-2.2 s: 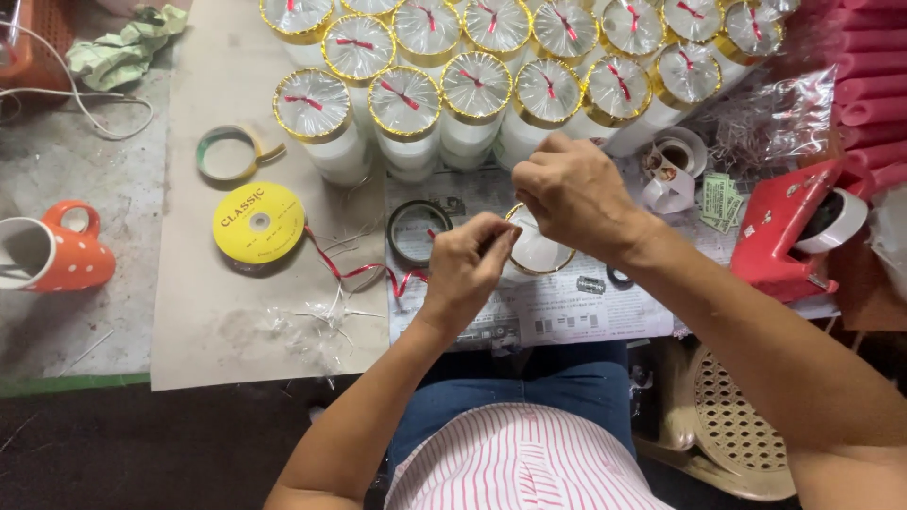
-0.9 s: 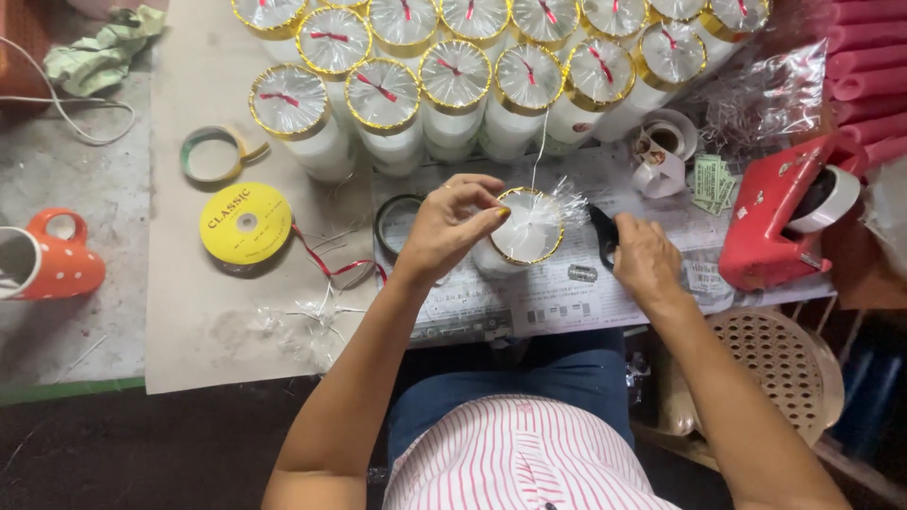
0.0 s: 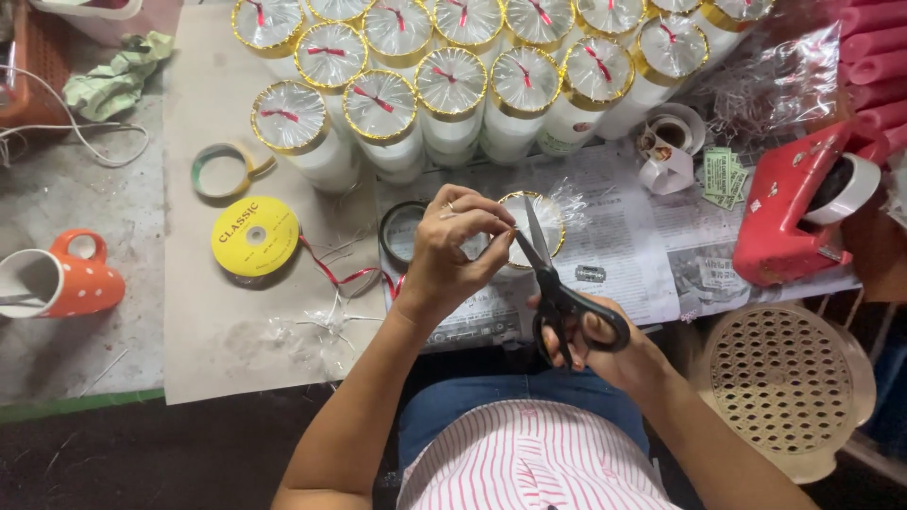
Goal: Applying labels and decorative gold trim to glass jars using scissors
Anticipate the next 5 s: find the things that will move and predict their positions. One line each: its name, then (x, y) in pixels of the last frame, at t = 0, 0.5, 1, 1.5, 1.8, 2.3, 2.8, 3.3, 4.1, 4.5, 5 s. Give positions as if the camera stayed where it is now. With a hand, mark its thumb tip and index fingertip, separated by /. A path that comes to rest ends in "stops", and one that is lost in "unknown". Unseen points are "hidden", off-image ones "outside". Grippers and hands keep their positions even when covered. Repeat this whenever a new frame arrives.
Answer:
black-handled scissors: (554, 288) (636, 235) (607, 229) stops
red ribbon strand: (357, 275) (357, 275) (371, 275) (404, 308) (456, 303) (537, 262) (544, 223) (516, 195) (512, 177) (510, 189) (515, 195)
left hand: (515, 230)/(508, 242) (479, 365)/(506, 346) (404, 279)/(389, 269) (415, 311)/(411, 315) (420, 321)/(418, 324) (523, 266)/(520, 264) (520, 238)/(539, 225) (520, 224)/(519, 211) (512, 202)/(503, 202) (519, 222)/(511, 219) (522, 214)/(523, 203)
right hand: (588, 319)/(530, 304) (629, 284)/(645, 241) (586, 279)/(582, 269) (431, 287)/(424, 291) (532, 281)/(524, 283) (562, 256)/(555, 257) (570, 219)/(567, 222) (522, 195)/(525, 200) (525, 202)/(522, 207) (533, 215)/(521, 207) (530, 209)/(525, 199)

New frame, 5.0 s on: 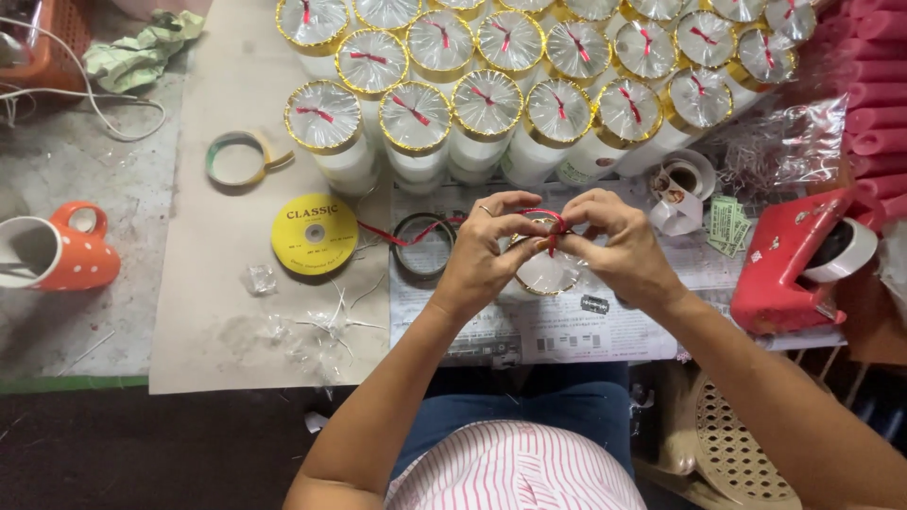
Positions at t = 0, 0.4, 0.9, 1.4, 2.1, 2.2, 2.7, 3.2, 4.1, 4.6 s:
black-handled scissors: (637, 270) (637, 270) (637, 270) (629, 264) (580, 361) (577, 346) (574, 323) (676, 343) (671, 266) (638, 261)
red ribbon strand: (553, 227) (543, 223) (542, 212) (437, 250) (435, 240) (429, 240) (423, 241) (443, 247) stops
left hand: (547, 243)/(549, 232) (550, 245)/(540, 253) (540, 269)/(535, 280) (558, 313)/(584, 191) (526, 242)/(511, 245) (519, 240)/(510, 246) (504, 248)/(501, 247) (573, 268)/(582, 229) (578, 353)/(615, 322) (573, 300)/(526, 219)
right hand: (554, 239)/(550, 228) (555, 214)/(546, 208) (545, 200)/(545, 197) (634, 294)/(641, 266) (597, 404)/(565, 361) (595, 380)/(564, 347) (578, 350)/(565, 319) (667, 374)/(658, 315) (681, 288)/(667, 241) (646, 288)/(646, 261)

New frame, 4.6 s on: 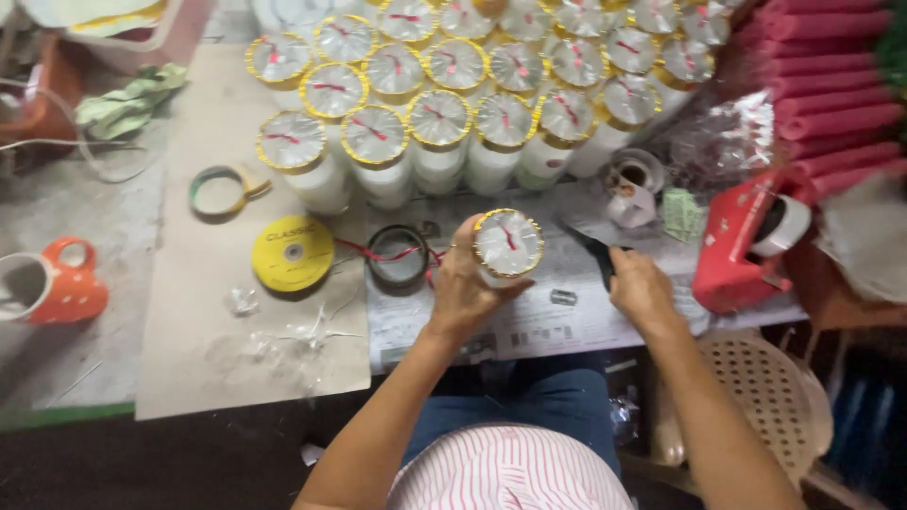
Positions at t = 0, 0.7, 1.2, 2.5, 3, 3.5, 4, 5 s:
gold-trimmed candle jar wrapped in cellophane: (505, 248) (496, 247) (258, 205) (249, 111) stops
plain glass jar with white candle: hidden hidden hidden (302, 9) (302, 9) (320, 16) (351, 28) (527, 253)
left hand: (532, 286)/(481, 216) (528, 278)/(466, 208) (299, 235)/(191, 185) (255, 159)/(241, 109) (291, 11)/(264, 36) outside/(235, 7) (325, 41)/(322, 55) (473, 244)/(471, 245)
right hand: (614, 280)/(611, 254) (617, 282)/(613, 249) (621, 286)/(619, 252) (628, 291)/(623, 252) (623, 291)/(622, 255) (620, 284)/(619, 248) (617, 272)/(611, 243) (573, 306)/(578, 289)

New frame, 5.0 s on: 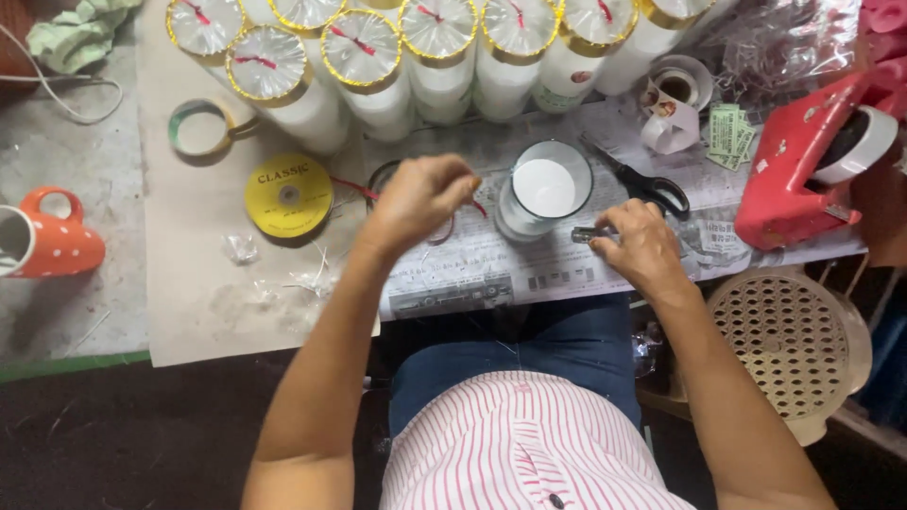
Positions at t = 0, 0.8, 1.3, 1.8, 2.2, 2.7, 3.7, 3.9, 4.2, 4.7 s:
plain glass jar with white candle: (543, 190) (508, 225) (517, 278) (526, 269) (533, 179) (531, 193) stops
razor blade: (585, 235) (615, 214) (575, 201) (620, 177) (582, 230) (584, 227) (584, 227) hidden hidden hidden
roll of sticker labels: (675, 102) (675, 102) (675, 102) (675, 102) (675, 102) (675, 102) (672, 104) (677, 98) (687, 88) (686, 87)
left hand: (480, 181)/(479, 182) (460, 199)/(538, 209) (469, 243)/(573, 253) (488, 244)/(562, 231) (549, 232)/(507, 152) (494, 236)/(472, 174) (673, 185)/(669, 158) (659, 139)/(653, 113) (660, 124)/(662, 105) (660, 118)/(661, 104)
right hand: (593, 247)/(599, 227) (620, 225)/(616, 215) (578, 197)/(568, 205) (614, 189)/(614, 183) (589, 242)/(597, 217) (641, 228)/(640, 217) (680, 116)/(675, 108) (670, 113)/(665, 107) (671, 106)/(664, 98) (665, 104)/(658, 99)

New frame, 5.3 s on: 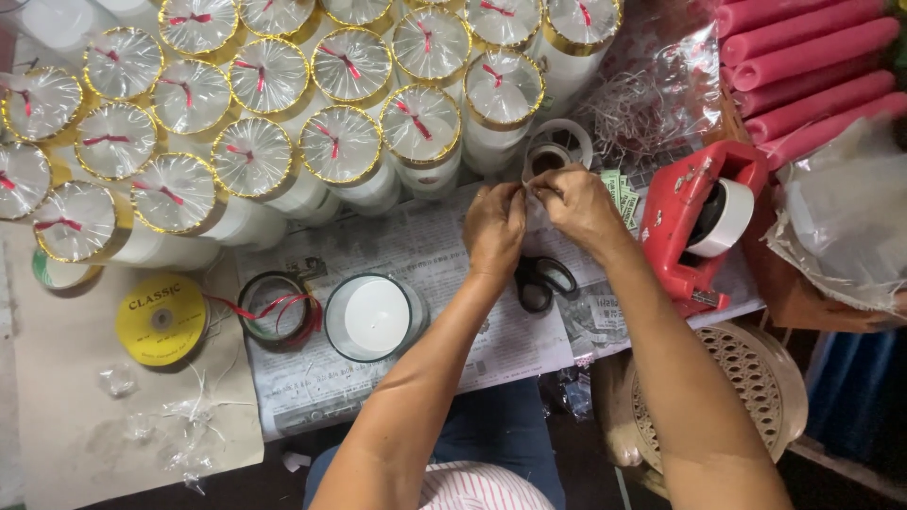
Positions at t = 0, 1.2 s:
roll of sticker labels: (553, 162) (543, 199)
left hand: (522, 192)/(523, 189) (526, 254)/(525, 250)
right hand: (536, 193)/(527, 186) (552, 239)/(544, 250)

